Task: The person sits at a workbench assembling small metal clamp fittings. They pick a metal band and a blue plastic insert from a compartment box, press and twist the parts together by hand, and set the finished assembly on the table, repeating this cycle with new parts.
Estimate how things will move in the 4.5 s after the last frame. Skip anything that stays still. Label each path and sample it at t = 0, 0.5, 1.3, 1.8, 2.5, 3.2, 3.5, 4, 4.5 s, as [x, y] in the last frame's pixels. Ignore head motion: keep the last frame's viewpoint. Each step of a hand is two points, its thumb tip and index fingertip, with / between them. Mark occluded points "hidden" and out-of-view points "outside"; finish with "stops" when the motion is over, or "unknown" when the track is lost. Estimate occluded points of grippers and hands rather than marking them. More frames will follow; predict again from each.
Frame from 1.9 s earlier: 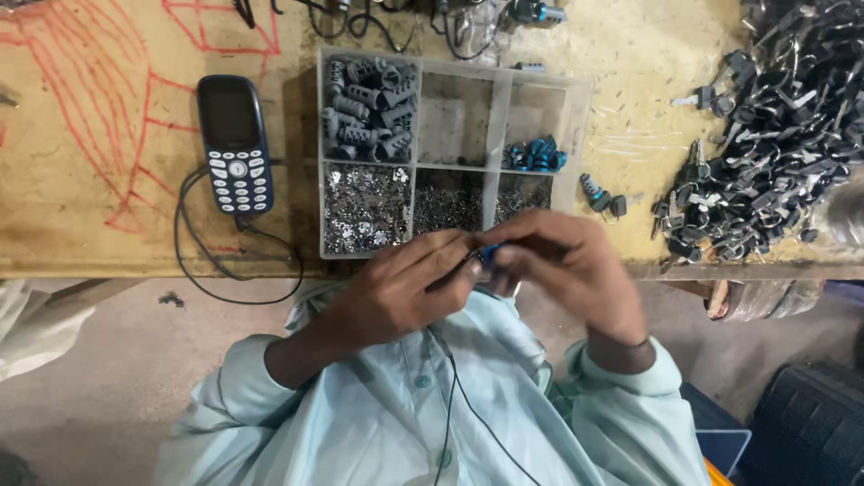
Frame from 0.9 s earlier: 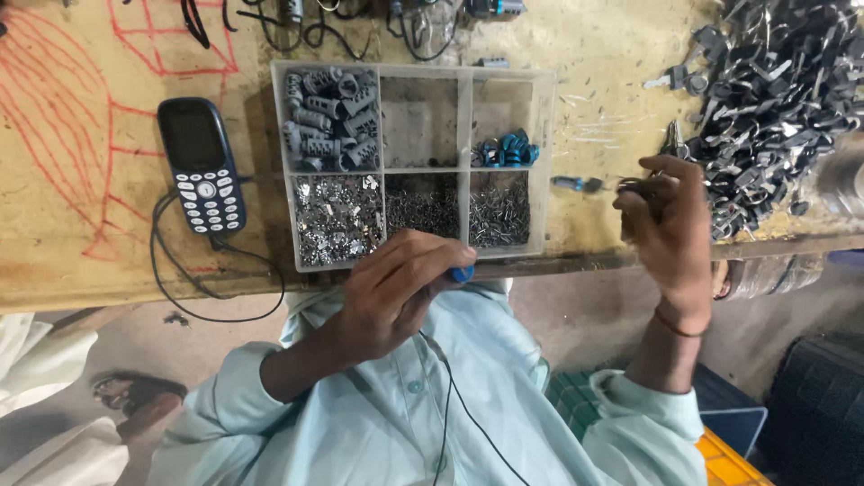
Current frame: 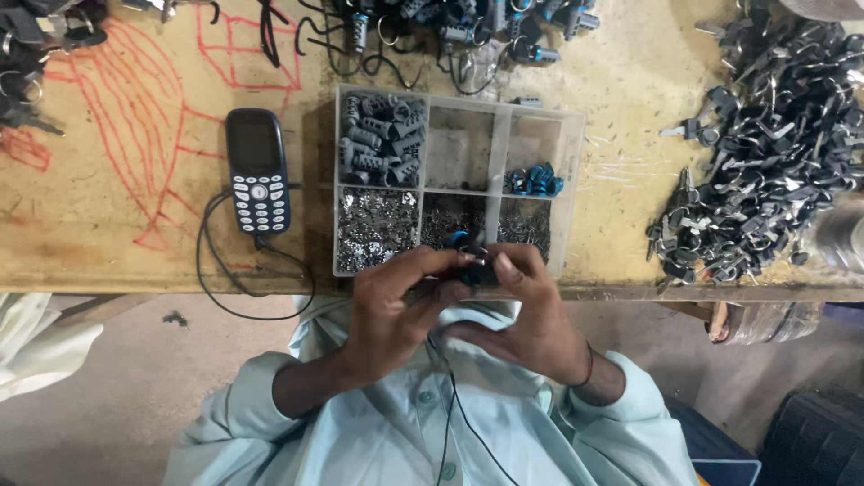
left hand: [468, 292]/[468, 261] [402, 256]/[395, 251] [391, 199]/[382, 170] [436, 400]/[475, 351] [343, 263]/[399, 216] [241, 187]/[257, 107] [239, 170]/[256, 100] [234, 152]/[257, 83] [391, 170]/[394, 136]
right hand: [465, 334]/[506, 264] [622, 166]/[688, 108] [604, 223]/[611, 215] [644, 177]/[642, 169] [699, 162]/[700, 158] [741, 110]/[756, 100] [644, 163]/[647, 147] [505, 177]/[501, 163] [482, 174]/[484, 158]

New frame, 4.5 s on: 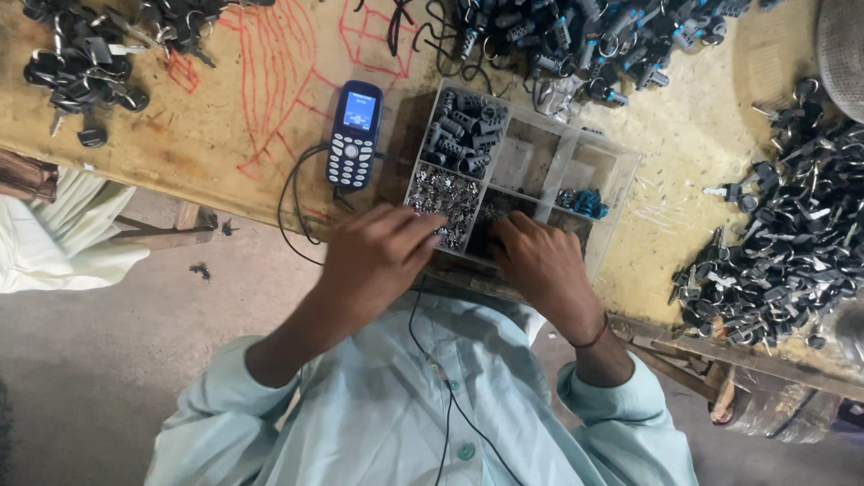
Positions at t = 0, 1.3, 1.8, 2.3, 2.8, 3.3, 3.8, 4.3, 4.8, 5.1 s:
left hand: [430, 233]/[438, 212] [440, 224]/[438, 212] [447, 220]/[450, 203] [517, 254]/[527, 243] [533, 265]/[550, 252] [530, 267]/[552, 245] [532, 269]/[549, 251] [515, 270]/[519, 258] [508, 246]/[509, 239] [511, 247]/[512, 239]
right hand: [495, 248]/[500, 236] [526, 246]/[529, 244] [523, 242]/[526, 241] [532, 266]/[535, 262] [552, 271]/[546, 266] [547, 268]/[553, 261] [542, 277]/[548, 270] [534, 275]/[546, 254] [583, 242]/[584, 235] [590, 246]/[586, 233]

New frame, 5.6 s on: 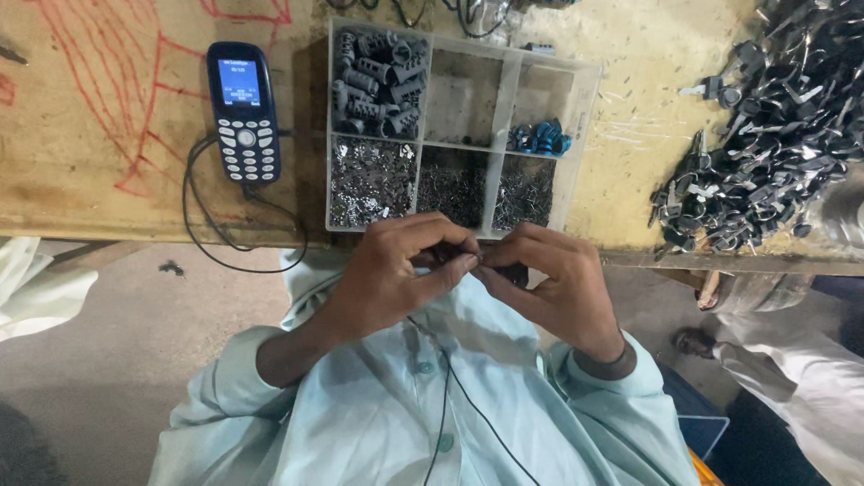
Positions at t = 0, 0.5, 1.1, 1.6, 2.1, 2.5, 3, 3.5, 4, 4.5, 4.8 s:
grey slotted lock cylinder: hidden hidden hidden hidden hidden hidden [469, 196] [463, 215] [452, 214] [466, 228] [462, 222]
left hand: [467, 264]/[467, 249] [467, 268]/[466, 253] [465, 253]/[465, 239] [460, 247]/[465, 237] [451, 255]/[456, 249] [443, 240]/[450, 235] [445, 222]/[449, 216] [450, 226]/[444, 227] [448, 218]/[441, 209] [475, 235]/[480, 220] [471, 233]/[476, 218]
right hand: [484, 274]/[489, 264] [486, 272]/[491, 262] [480, 261]/[489, 252] [477, 251]/[498, 235] [480, 227]/[479, 200] [415, 31]/[431, 4] [476, 204]/[475, 169] [486, 211]/[470, 194] [479, 224]/[462, 201] [562, 110]/[569, 108] [572, 102]/[573, 100]

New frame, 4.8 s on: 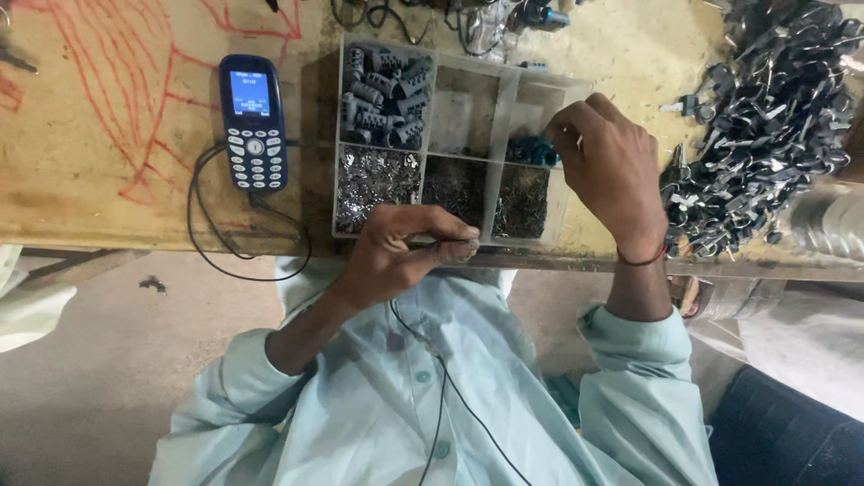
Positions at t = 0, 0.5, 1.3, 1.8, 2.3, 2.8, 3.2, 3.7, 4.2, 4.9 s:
pair of black-headed keys on a ring: [690, 107] [690, 107] [690, 107] [690, 107] [705, 128] [682, 140] [663, 148] [644, 161] [626, 173] [626, 173]
grey slotted lock cylinder: [456, 243] [458, 239] [471, 246] [482, 262] [465, 226] [472, 243] [677, 132] [644, 130] [615, 129] [615, 129]
small blue cap: hidden [556, 147] [481, 239] [486, 269] [473, 229] [472, 251] [512, 220] [565, 181] [620, 140] [620, 140]
left hand: [465, 253]/[469, 240] [465, 247]/[470, 235] [461, 267]/[468, 253] [463, 268]/[484, 243] [459, 232]/[475, 211] [445, 258]/[464, 231] [441, 233]/[436, 201] [384, 209]/[373, 203] [380, 209]/[373, 202] [448, 227]/[453, 210]
right hand: [553, 133]/[554, 131] [560, 125]/[563, 116] [494, 246]/[499, 234] [548, 225]/[526, 213] [703, 135]/[691, 143] [511, 256]/[490, 199] [627, 169]/[688, 123] [545, 98]/[555, 100] [459, 203]/[453, 182] [483, 207]/[482, 205]

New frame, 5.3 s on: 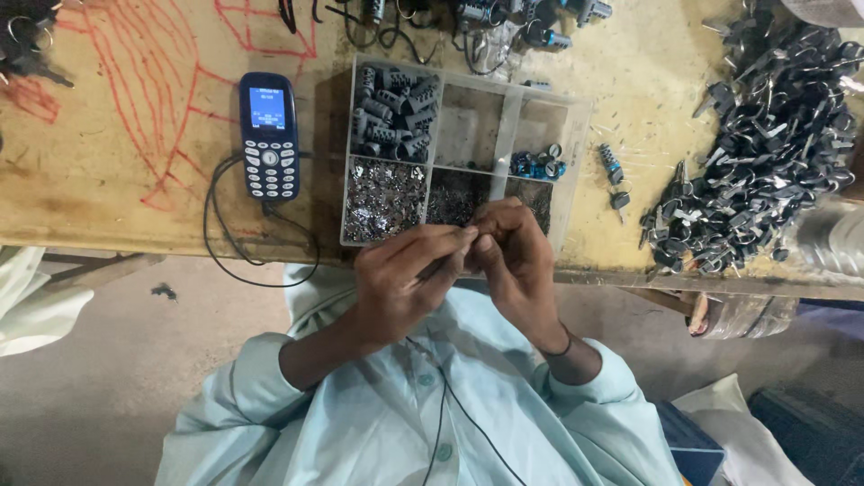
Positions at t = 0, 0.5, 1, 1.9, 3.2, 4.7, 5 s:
grey slotted lock cylinder: hidden hidden hidden hidden [453, 205] [462, 243] [468, 252]
left hand: [462, 252]/[468, 232] [466, 255]/[470, 243] [448, 259]/[449, 254] [468, 264]/[474, 256] [428, 231]/[430, 229] [446, 249]/[445, 244] [452, 258]/[447, 254]
right hand: [482, 238]/[484, 232] [480, 244]/[493, 237] [521, 236]/[530, 225] [488, 272]/[493, 257] [464, 211]/[446, 173] [481, 273]/[460, 215] [478, 253]/[468, 229]

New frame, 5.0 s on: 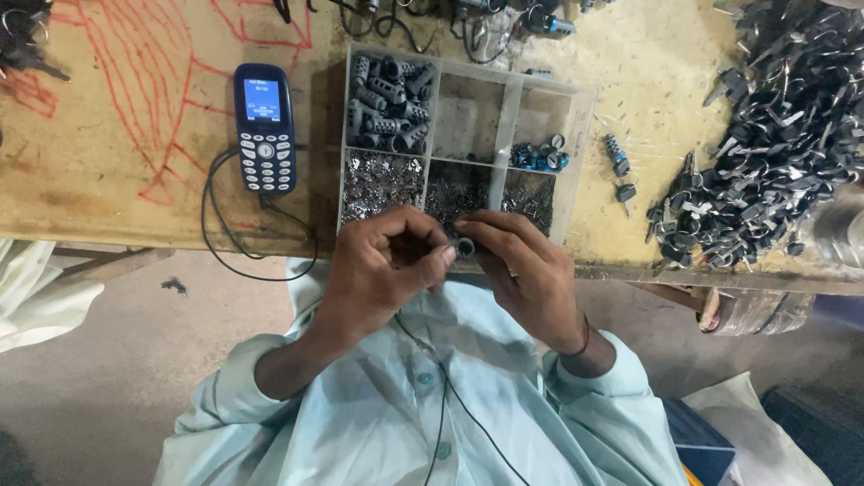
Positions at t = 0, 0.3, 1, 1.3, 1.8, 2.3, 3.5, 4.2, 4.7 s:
pair of black-headed keys on a ring: [625, 192] [625, 192] [625, 192] [625, 192] [625, 192] hidden [629, 200] [504, 226] [501, 243]
grey slotted lock cylinder: [613, 149] [613, 149] [613, 149] [613, 149] [613, 149] [613, 149] [613, 149] [478, 189] [482, 215]
small blue cap: [618, 159] [618, 159] [618, 159] [618, 159] [618, 159] [618, 159] [618, 159] [485, 199] hidden
grey slotted lock cylinder: [464, 248] [460, 251] [464, 263] [463, 256] [469, 254] [468, 246] [478, 270] [469, 253] [475, 259]
small blue cap: hidden hidden hidden hidden hidden [560, 179] [491, 274] [486, 245] [486, 256]
left hand: [448, 255]/[443, 250] [448, 261]/[442, 258] [453, 272]/[444, 268] [456, 263]/[446, 259] [460, 262]/[464, 242] [470, 259]/[473, 247] [486, 282]/[494, 256] [472, 262]/[473, 224] [480, 268]/[479, 241]
right hand: [476, 249]/[464, 226] [474, 249]/[466, 232] [480, 263]/[469, 247] [480, 257]/[471, 242] [497, 252]/[492, 233] [561, 186]/[571, 177] [621, 204]/[647, 191] [474, 286]/[538, 236] [477, 283]/[512, 216]

